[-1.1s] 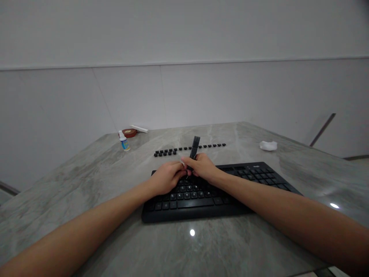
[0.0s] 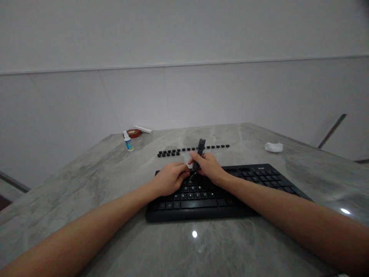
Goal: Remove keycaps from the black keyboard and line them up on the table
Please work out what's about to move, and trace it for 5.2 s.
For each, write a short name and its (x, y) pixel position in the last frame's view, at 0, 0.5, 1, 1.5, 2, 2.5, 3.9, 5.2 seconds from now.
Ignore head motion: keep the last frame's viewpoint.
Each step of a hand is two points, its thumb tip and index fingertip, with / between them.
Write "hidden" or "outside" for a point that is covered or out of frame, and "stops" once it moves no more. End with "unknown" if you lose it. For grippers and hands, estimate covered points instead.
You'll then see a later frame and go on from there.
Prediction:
left hand: (188, 174)/(188, 179) (189, 176)/(189, 180) (182, 168)/(187, 164) (181, 166)/(186, 170) (186, 167)/(182, 176) (185, 169)/(182, 178) (182, 163)/(179, 177) (189, 168)/(182, 185)
right hand: (190, 151)/(189, 165) (189, 163)/(192, 171) (196, 152)/(192, 157) (194, 151)/(190, 155) (195, 148)/(198, 157) (193, 150)/(198, 160) (196, 148)/(200, 157) (195, 152)/(199, 157)

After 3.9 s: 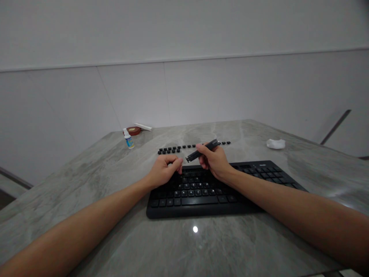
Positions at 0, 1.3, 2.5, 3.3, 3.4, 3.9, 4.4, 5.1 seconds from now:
left hand: (182, 160)/(180, 174) (189, 165)/(182, 182) (187, 165)/(181, 183) (186, 164)/(179, 181) (186, 163)/(179, 180) (188, 165)/(183, 180) (187, 162)/(181, 179) (188, 162)/(181, 178)

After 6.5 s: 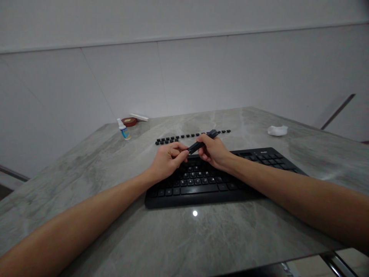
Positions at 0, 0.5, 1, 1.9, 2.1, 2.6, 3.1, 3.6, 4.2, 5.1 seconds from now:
black wire keycap puller: (200, 143) (199, 143) (200, 142) (200, 143) (201, 142) (192, 163) (167, 177) (168, 196) (166, 198) (165, 205)
left hand: (188, 152)/(185, 166) (186, 152)/(181, 167) (187, 153)/(182, 168) (189, 152)/(180, 168) (188, 150)/(182, 167) (195, 165)/(197, 167) (182, 179)/(179, 174) (184, 195)/(183, 194) (182, 203)/(180, 199) (185, 207)/(182, 205)
right hand: (197, 139)/(200, 145) (197, 138)/(200, 143) (197, 137)/(200, 142) (194, 140)/(199, 145) (196, 138)/(202, 144) (179, 148)/(190, 165) (196, 181)/(194, 176) (203, 185)/(200, 184) (209, 196)/(207, 199) (209, 200)/(211, 211)

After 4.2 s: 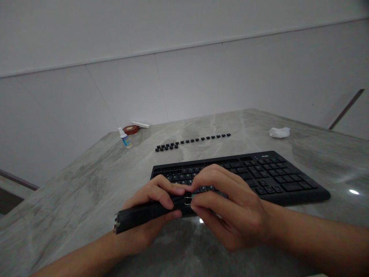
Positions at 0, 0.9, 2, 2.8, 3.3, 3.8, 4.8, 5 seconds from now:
black wire keycap puller: (159, 209) (157, 218) (158, 211) (158, 206) (166, 185) (154, 212) (160, 217) (161, 215)
left hand: (176, 214)/(172, 211) (178, 219)/(172, 218) (177, 219)/(173, 212) (180, 215)/(171, 206) (181, 201)/(172, 170) (180, 217)/(170, 204) (190, 223)/(179, 208) (190, 221)/(178, 208)
right hand: (202, 207)/(199, 211) (201, 212)/(203, 224) (200, 213)/(212, 227) (190, 214)/(201, 230) (182, 205)/(189, 224) (188, 201)/(199, 227) (197, 220)/(215, 233) (196, 220)/(214, 231)

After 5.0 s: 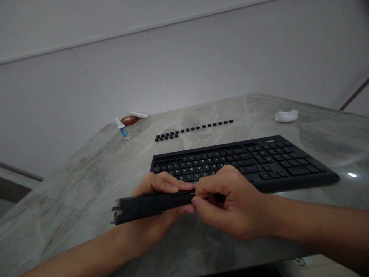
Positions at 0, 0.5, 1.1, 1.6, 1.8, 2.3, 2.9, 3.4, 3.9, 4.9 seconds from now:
black wire keycap puller: (160, 203) (164, 193) (161, 179) (161, 163) (160, 161) (176, 169) (187, 174) (188, 183) (191, 189) (210, 186)
left hand: (191, 209)/(178, 196) (195, 205)/(177, 192) (179, 192)/(167, 176) (156, 161)/(159, 159) (155, 159)/(160, 156) (170, 181)/(176, 164) (180, 192)/(188, 172) (182, 188)/(194, 183) (174, 182)/(188, 170) (165, 163)/(167, 173)
right hand: (198, 207)/(217, 218) (198, 202)/(218, 214) (193, 196)/(207, 212) (197, 166)/(208, 187) (199, 161)/(206, 181) (186, 194)/(175, 183) (187, 176)/(192, 186) (186, 176)/(195, 184) (186, 181)/(192, 186) (195, 168)/(176, 176)

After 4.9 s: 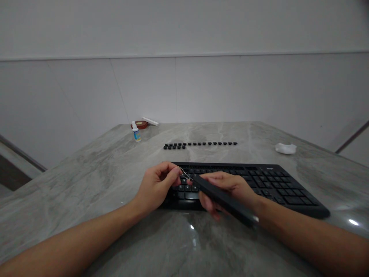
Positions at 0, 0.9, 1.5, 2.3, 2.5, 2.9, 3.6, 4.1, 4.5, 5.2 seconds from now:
black wire keycap puller: (218, 196) (213, 158) (209, 172) (203, 174) (202, 172) (201, 181) (197, 180) (196, 181) (196, 183) (208, 170)
left hand: (180, 169)/(179, 179) (188, 163)/(187, 167) (188, 170)/(189, 173) (190, 167)/(191, 171) (190, 167)/(191, 170) (189, 168)/(193, 171) (193, 169)/(196, 172) (193, 173)/(198, 170) (193, 172)/(196, 170) (192, 170)/(196, 168)
right hand: (208, 178)/(189, 182) (192, 159)/(194, 165) (194, 168)/(191, 171) (196, 169)/(197, 172) (196, 169)/(197, 172) (195, 170)/(196, 174) (197, 172)/(203, 177) (196, 172)/(204, 178) (196, 173)/(203, 179) (201, 164)/(214, 171)

